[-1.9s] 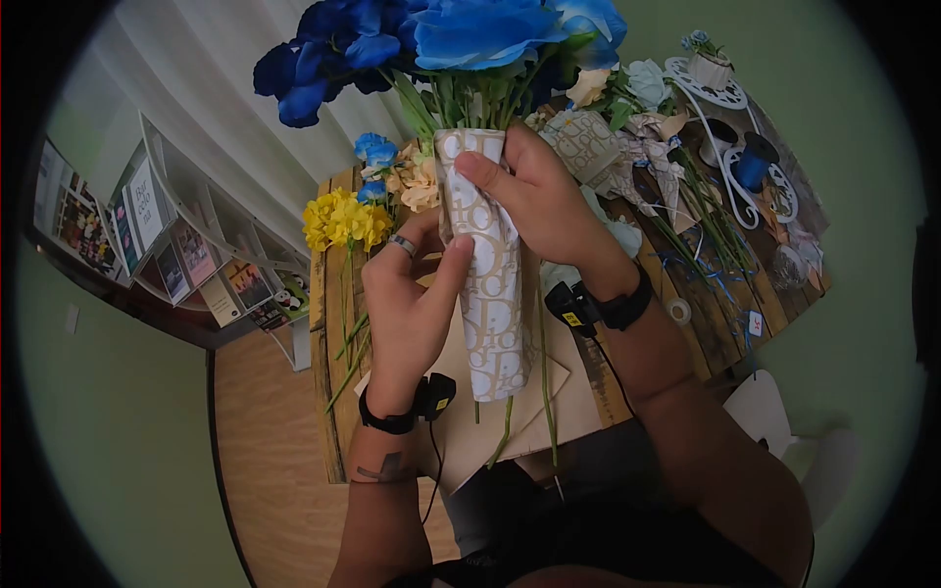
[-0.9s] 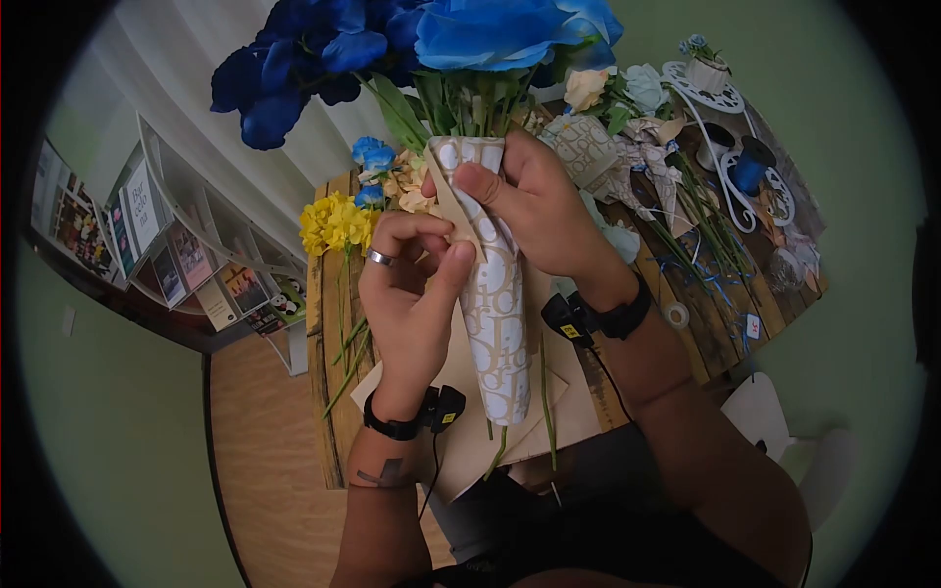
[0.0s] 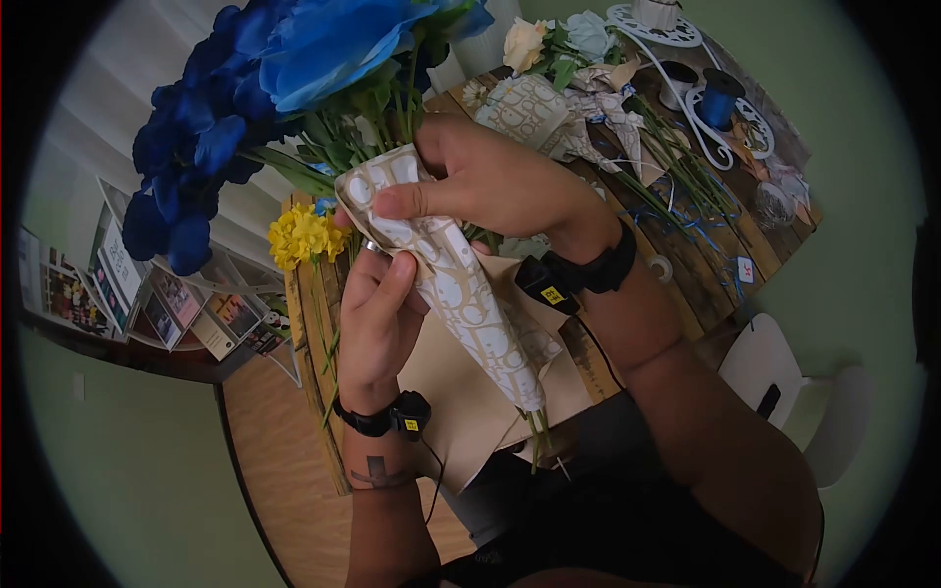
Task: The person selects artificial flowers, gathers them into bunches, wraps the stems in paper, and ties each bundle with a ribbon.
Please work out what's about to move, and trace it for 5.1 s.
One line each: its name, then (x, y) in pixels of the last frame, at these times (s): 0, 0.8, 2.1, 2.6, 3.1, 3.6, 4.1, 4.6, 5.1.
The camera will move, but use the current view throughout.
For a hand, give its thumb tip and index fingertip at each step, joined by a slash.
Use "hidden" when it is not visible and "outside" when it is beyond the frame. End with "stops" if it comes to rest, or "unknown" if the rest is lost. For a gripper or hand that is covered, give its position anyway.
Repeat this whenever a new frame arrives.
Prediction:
blue artificial flower bouquet: (324, 100) (335, 89) (326, 94) (326, 105) (319, 102) (364, 56) (489, 2) outside outside
white and beige patterned wrapping paper: (451, 279) (414, 283) (413, 293) (412, 302) (403, 306) (426, 288) (455, 262) (480, 251) (449, 274)
left hand: (400, 245)/(431, 223) (378, 246)/(430, 222) (398, 264)/(421, 242) (408, 267)/(420, 235) (387, 295)/(422, 235) (369, 292)/(317, 263) (434, 266)/(420, 259) (401, 393)/(376, 387) (404, 324)/(389, 321)
right hand: (385, 213)/(388, 189) (367, 188)/(405, 181) (359, 193)/(379, 181) (348, 203)/(355, 201) (355, 199)/(353, 204) (359, 162)/(375, 167) (422, 94)/(421, 92) (499, 48)/(487, 45) (461, 75)/(453, 85)

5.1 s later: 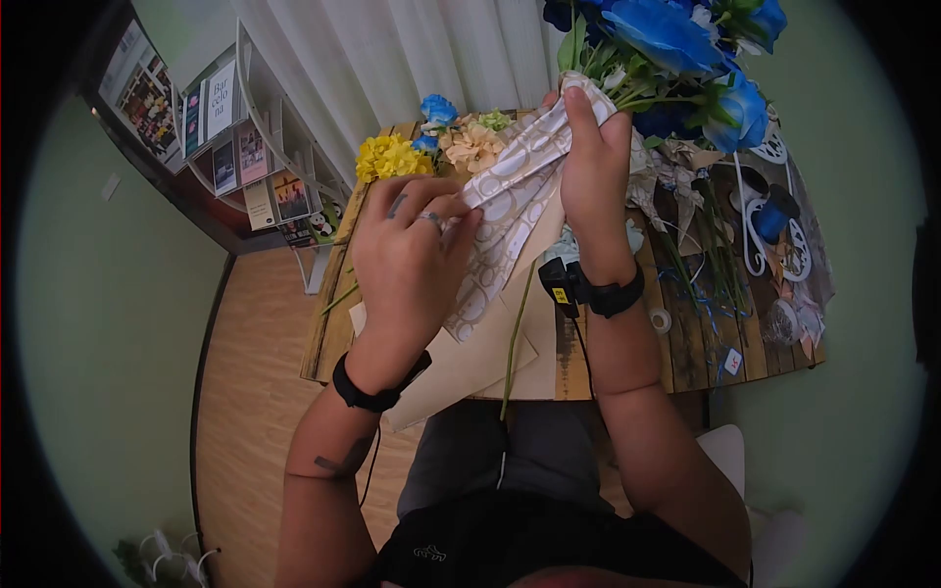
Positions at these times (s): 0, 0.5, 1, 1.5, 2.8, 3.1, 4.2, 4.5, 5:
blue artificial flower bouquet: (644, 59) (643, 58) (652, 59) (633, 56) (647, 61) (645, 56) (629, 62) (638, 62) (624, 56)
white and beige patterned wrapping paper: (510, 203) (516, 206) (523, 209) (533, 194) (524, 197) (518, 203) (519, 206) (524, 201) (508, 212)
left hand: (465, 217)/(460, 206) (479, 249)/(468, 223) (465, 254)/(454, 223) (515, 207)/(506, 185) (491, 228)/(476, 217) (465, 247)/(459, 233) (476, 237)/(461, 236) (473, 252)/(456, 244) (451, 265)/(441, 256)
right hand: (575, 91)/(568, 96) (580, 91)/(571, 87) (597, 84)/(585, 84) (567, 94)/(564, 98) (581, 88)/(580, 85) (585, 85)/(580, 81) (563, 90)/(563, 85) (578, 84)/(579, 81) (559, 92)/(559, 85)

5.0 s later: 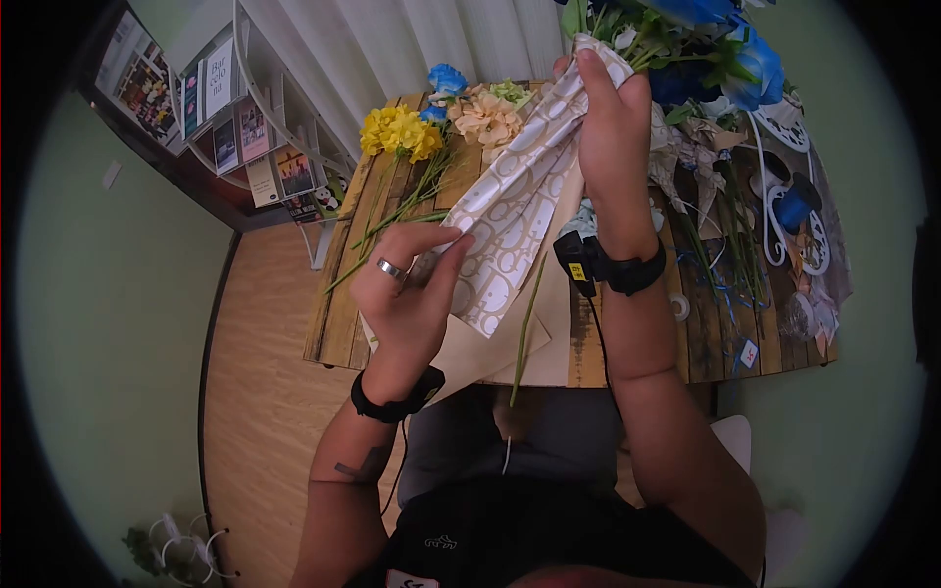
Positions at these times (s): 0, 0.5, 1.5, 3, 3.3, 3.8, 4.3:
blue artificial flower bouquet: (654, 24) (675, 25) (653, 24) hidden hidden hidden (645, 42)
white and beige patterned wrapping paper: (525, 188) (527, 197) (544, 176) (524, 192) (526, 182) (524, 192) (525, 191)
left hand: (460, 246)/(449, 237) (440, 280)/(400, 257) (514, 189)/(502, 176) (499, 283)/(496, 249) (478, 282)/(441, 237) (480, 285)/(449, 238) (468, 274)/(458, 256)
right hand: (583, 57)/(581, 51) (606, 55)/(598, 53) (585, 55)/(586, 52) unknown

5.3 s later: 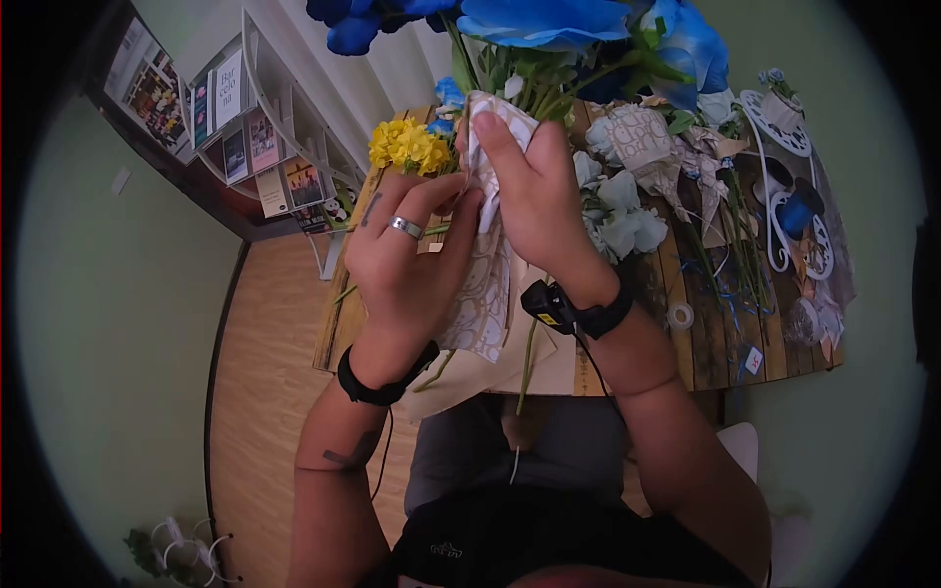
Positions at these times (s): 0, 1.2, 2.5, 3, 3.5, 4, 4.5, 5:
blue artificial flower bouquet: (529, 44) (487, 64) (384, 20) (368, 29) (387, 24) (420, 27) (453, 30) (512, 13)
white and beige patterned wrapping paper: (485, 235) (475, 253) (457, 159) (435, 156) (433, 146) (470, 180) (490, 183) (505, 171)
left hand: (467, 201)/(458, 185) (443, 229)/(433, 191) (445, 117)/(462, 111) (425, 116)/(442, 103) (429, 127)/(458, 97) (460, 137)/(498, 113) (487, 150)/(518, 138) (506, 160)/(488, 144)
right hand: (481, 121)/(473, 122) (456, 140)/(447, 140) (467, 170)/(476, 142) (443, 178)/(450, 169) (432, 176)/(434, 168) (483, 99)/(470, 105) (489, 115)/(484, 136) (501, 95)/(497, 99)

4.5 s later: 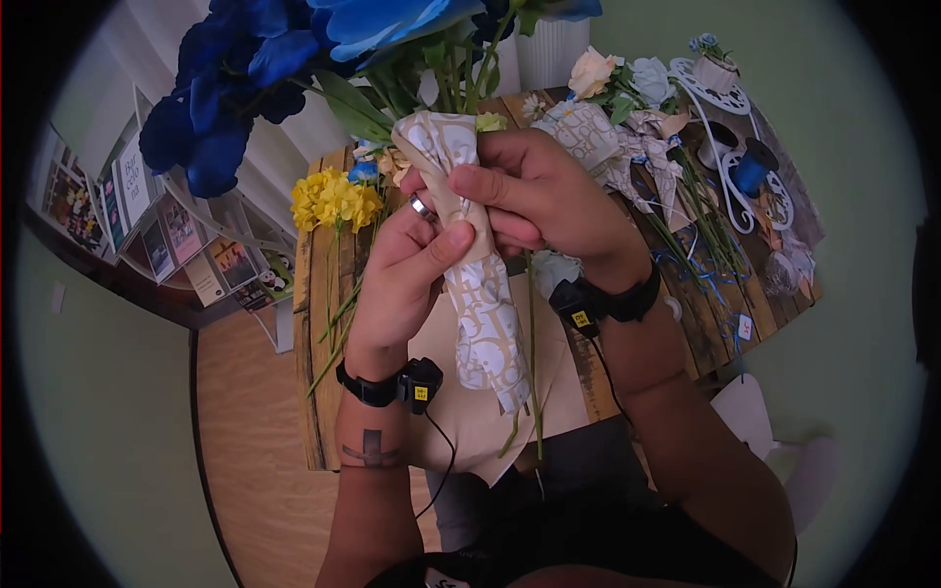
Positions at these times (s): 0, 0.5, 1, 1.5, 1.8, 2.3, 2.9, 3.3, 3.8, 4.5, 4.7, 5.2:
blue artificial flower bouquet: (382, 62) (459, 26) (447, 24) (467, 20) (432, 23) (376, 45) (454, 1) (448, 15) (444, 16) (350, 24) (274, 60) (186, 129)
white and beige patterned wrapping paper: (473, 262) (486, 240) (481, 239) (465, 239) (489, 246) (500, 247) (473, 244) (457, 207) (464, 209) (438, 240) (410, 226) (369, 219)
left hand: (462, 221)/(488, 190) (482, 223)/(454, 208) (465, 215)/(453, 208) (449, 203)/(442, 198) (469, 216)/(465, 208) (477, 222)/(462, 168) (475, 218)/(452, 204) (464, 222)/(437, 142) (468, 224)/(453, 148) (407, 205)/(416, 165) (377, 197)/(380, 159) (316, 196)/(313, 160)
right hand: (454, 173)/(448, 199) (464, 143)/(452, 145) (457, 148)/(447, 142) (478, 137)/(449, 138) (491, 125)/(437, 145) (447, 173)/(434, 172) (480, 123)/(457, 109) (458, 157)/(447, 149) (481, 125)/(460, 143) (447, 192)/(427, 148) (428, 238)/(417, 158) (406, 317)/(402, 290)

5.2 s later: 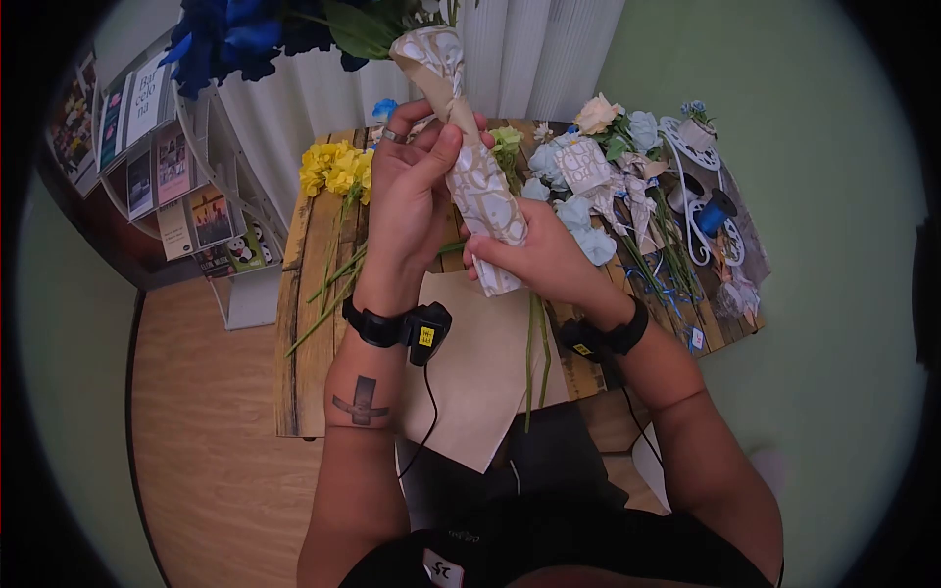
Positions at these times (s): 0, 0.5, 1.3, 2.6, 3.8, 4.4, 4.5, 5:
blue artificial flower bouquet: (346, 22) (421, 14) (412, 8) (536, 9) (526, 5) (508, 7) (503, 5) (538, 10)
white and beige patterned wrapping paper: (470, 162) (461, 212) (480, 234) (538, 226) stops
left hand: (449, 125)/(437, 102) (427, 154)/(451, 106) (447, 179)/(475, 120) (519, 180)/(540, 158) (517, 190)/(539, 173) (517, 188)/(539, 165) (515, 182)/(536, 157) (516, 179)/(549, 165)
right hand: (471, 252)/(463, 233) (481, 290)/(452, 251) (501, 284)/(435, 313) (588, 150)/(578, 135) (586, 106)/(517, 96) (590, 98)/(511, 95) (599, 107)/(506, 112) (572, 130)/(513, 148)

